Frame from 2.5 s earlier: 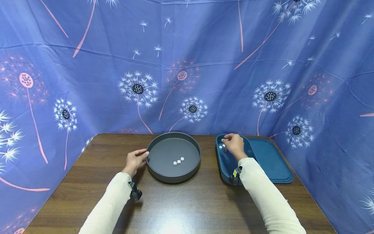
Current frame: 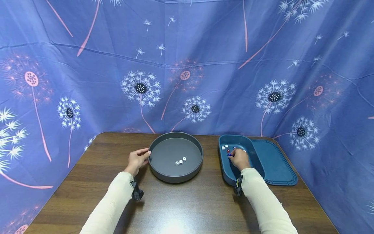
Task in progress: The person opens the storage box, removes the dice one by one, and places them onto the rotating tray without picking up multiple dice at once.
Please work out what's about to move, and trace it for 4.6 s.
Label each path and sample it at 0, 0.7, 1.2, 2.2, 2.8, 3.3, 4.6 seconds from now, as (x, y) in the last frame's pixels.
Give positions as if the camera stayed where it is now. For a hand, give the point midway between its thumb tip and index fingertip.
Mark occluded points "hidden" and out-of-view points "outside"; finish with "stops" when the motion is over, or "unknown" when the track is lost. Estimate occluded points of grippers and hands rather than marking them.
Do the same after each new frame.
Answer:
blue die: (230, 155) (231, 155) (224, 145) (175, 160) (173, 165) stops
right hand: (235, 159) (235, 159) (228, 147) (178, 162) (177, 166) (181, 154) (231, 151)

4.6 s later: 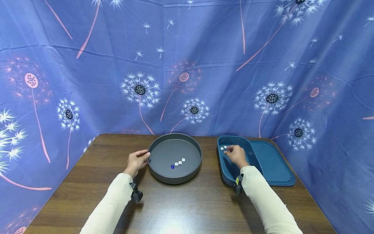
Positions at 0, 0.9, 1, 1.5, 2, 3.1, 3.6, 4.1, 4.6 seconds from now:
red die: hidden (226, 152) (226, 152) (227, 157) (228, 157) (191, 152) (179, 162) (177, 167) (177, 169)
right hand: (230, 152) (231, 155) (231, 155) (231, 159) (233, 160) (195, 152) (181, 165) (180, 168) (182, 160)

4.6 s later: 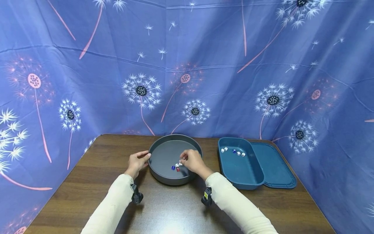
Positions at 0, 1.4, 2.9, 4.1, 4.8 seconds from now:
white die: (238, 153) (238, 153) (238, 157) (237, 160) (221, 147)
right hand: (183, 161) (242, 149) (243, 160) (242, 163) (225, 149)

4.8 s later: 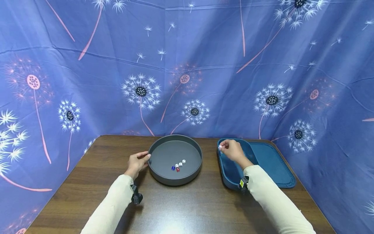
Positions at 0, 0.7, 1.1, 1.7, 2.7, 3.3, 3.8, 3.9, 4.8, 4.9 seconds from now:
white die: (220, 147) (185, 161) (183, 167) stops
right hand: (224, 149) (189, 163) (187, 169) (192, 153) (229, 144) (230, 149) (228, 153) (228, 154) (230, 159) (230, 160)

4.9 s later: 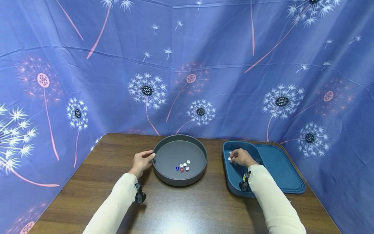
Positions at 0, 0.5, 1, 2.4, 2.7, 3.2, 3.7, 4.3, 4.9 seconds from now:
white die: (230, 159) (229, 159) (230, 159) (230, 149) (212, 145) (185, 155) (180, 161) stops
right hand: (236, 162) (235, 162) (236, 162) (234, 151) (215, 146) (188, 156) (183, 163) (184, 158) (212, 142)

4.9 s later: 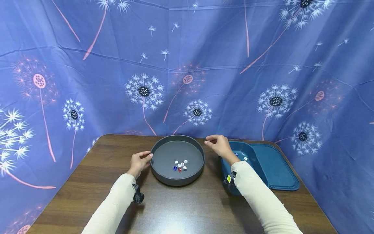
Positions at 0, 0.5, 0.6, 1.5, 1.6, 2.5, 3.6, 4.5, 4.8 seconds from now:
white die: (227, 153) (227, 153) (227, 153) (227, 153) (227, 153) (228, 156) (228, 152) (192, 142) (184, 150)
right hand: (209, 141) (230, 144) (232, 146) (234, 155) (233, 155) (233, 158) (234, 156) (196, 144) (188, 152)

